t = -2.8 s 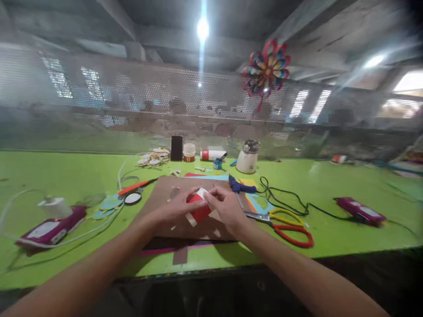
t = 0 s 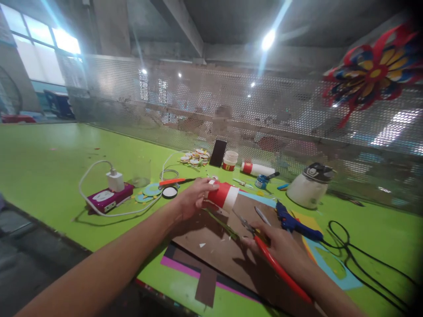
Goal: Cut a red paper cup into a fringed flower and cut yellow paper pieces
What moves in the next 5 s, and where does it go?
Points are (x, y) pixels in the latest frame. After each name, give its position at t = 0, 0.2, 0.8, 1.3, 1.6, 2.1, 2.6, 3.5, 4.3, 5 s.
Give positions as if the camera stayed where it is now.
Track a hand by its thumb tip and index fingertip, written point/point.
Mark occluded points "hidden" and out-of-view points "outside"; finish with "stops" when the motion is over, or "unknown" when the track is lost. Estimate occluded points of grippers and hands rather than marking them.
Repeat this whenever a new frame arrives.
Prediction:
red and white paper cup: hidden (230, 197) (228, 196) (208, 179) (209, 176) (215, 178) (219, 186) (169, 150) (189, 164) (190, 165)
large scissors with red and yellow handles: (258, 240) (259, 234) (252, 231) (255, 227) (278, 226) (281, 235) (268, 240) (259, 239) (258, 246) (260, 243)
right hand: (244, 237)/(245, 231) (248, 234)/(248, 227) (246, 237)/(246, 221) (250, 235)/(250, 224) (262, 230)/(260, 219) (261, 241)/(256, 229) (255, 249)/(249, 240) (243, 253)/(241, 242) (241, 258)/(239, 242) (243, 257)/(240, 242)

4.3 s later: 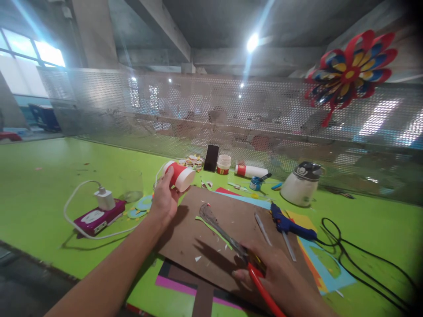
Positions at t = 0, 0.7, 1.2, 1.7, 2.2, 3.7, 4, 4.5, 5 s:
red and white paper cup: (179, 176) (180, 177) (193, 181) (198, 183) (205, 195) (211, 194) stops
large scissors with red and yellow handles: (247, 261) (247, 257) (253, 253) (257, 253) (255, 250) (259, 246) (259, 248) (258, 250) (262, 245)
left hand: (173, 168)/(175, 167) (175, 170)/(179, 168) (193, 178)/(194, 173) (194, 180)/(199, 179) (204, 187)/(208, 187) (210, 195)/(209, 185) (211, 196)/(211, 186) stops
right hand: (236, 270)/(234, 252) (238, 268)/(235, 252) (242, 264)/(237, 252) (245, 258)/(241, 248) (245, 262)/(241, 254) (251, 246)/(242, 255) (248, 254)/(242, 249) (249, 253)/(243, 243) (250, 246)/(243, 245)

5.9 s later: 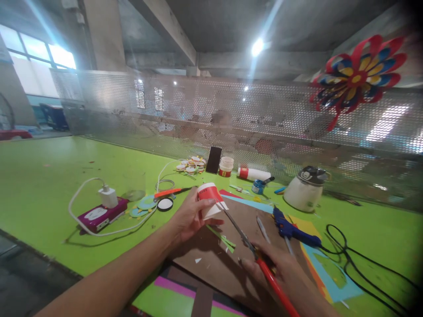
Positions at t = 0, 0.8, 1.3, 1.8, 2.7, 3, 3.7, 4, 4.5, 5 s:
red and white paper cup: (211, 200) (209, 197) (210, 195) (213, 193) (216, 197) (217, 197) (218, 199) (219, 200) stops
left hand: (216, 202)/(212, 192) (209, 193)/(212, 191) (205, 187)/(212, 186) (215, 201)/(214, 184) (219, 202)/(218, 189) (220, 203)/(219, 189) (220, 204)/(220, 190) (223, 206)/(222, 192) (225, 209)/(222, 190) (226, 210)/(222, 193)
right hand: (245, 258)/(240, 248) (243, 268)/(244, 244) (245, 264)/(238, 259) (253, 258)/(238, 256) (248, 260)/(238, 251) (249, 259)/(238, 252) (248, 259)/(241, 266) (246, 256)/(238, 265) (247, 258)/(238, 264) (251, 258)/(238, 259)

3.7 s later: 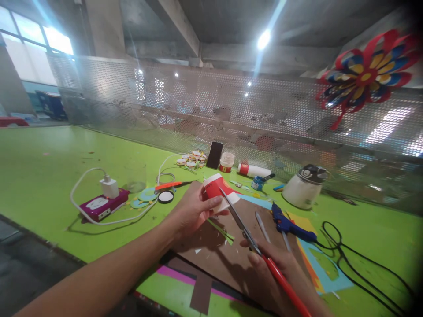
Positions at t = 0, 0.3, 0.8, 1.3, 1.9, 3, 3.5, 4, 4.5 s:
red and white paper cup: (220, 193) (221, 194) (223, 196) (223, 196) (227, 195) (221, 189) (226, 192) (226, 187) (218, 179)
large scissors with red and yellow handles: (258, 249) (254, 246) (255, 249) (252, 244) (255, 250) (268, 238) (271, 242) (268, 241) (267, 243)
left hand: (222, 198)/(222, 185) (226, 200)/(223, 187) (227, 203)/(224, 185) (228, 204)/(224, 187) (212, 183)/(221, 182) (212, 186)/(213, 181) (218, 193)/(216, 184) (218, 193)/(211, 182) (209, 178)/(207, 175)
right hand: (248, 251)/(240, 257) (246, 248)/(237, 257) (247, 250)/(237, 256) (251, 250)/(237, 251) (246, 252)/(238, 255) (259, 248)/(259, 228) (262, 252)/(261, 229) (256, 248)/(260, 226) (272, 247)/(246, 242)

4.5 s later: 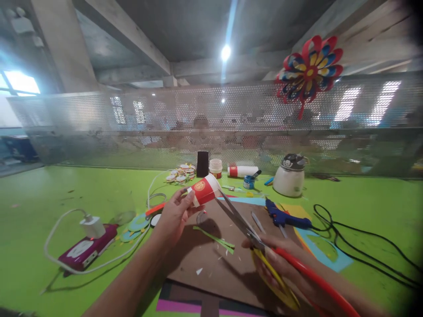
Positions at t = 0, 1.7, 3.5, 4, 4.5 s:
red and white paper cup: (205, 190) (216, 196) hidden hidden (223, 203)
large scissors with red and yellow handles: (260, 244) hidden (262, 249) (263, 252) (262, 253)
left hand: (195, 192)/(194, 189) (206, 202)/(206, 187) unknown

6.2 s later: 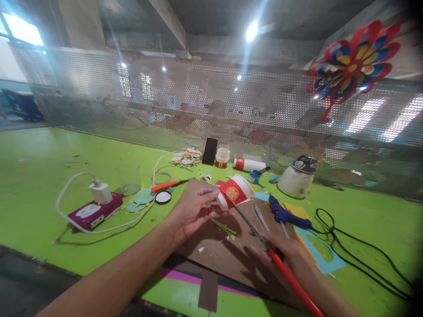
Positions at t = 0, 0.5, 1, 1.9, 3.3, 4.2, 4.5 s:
right hand: (253, 246)/(247, 241) (250, 248)/(246, 244) (252, 248)/(244, 241) (251, 246)/(243, 241) (251, 248)/(248, 252) (252, 245)/(245, 241) (252, 245)/(244, 240)

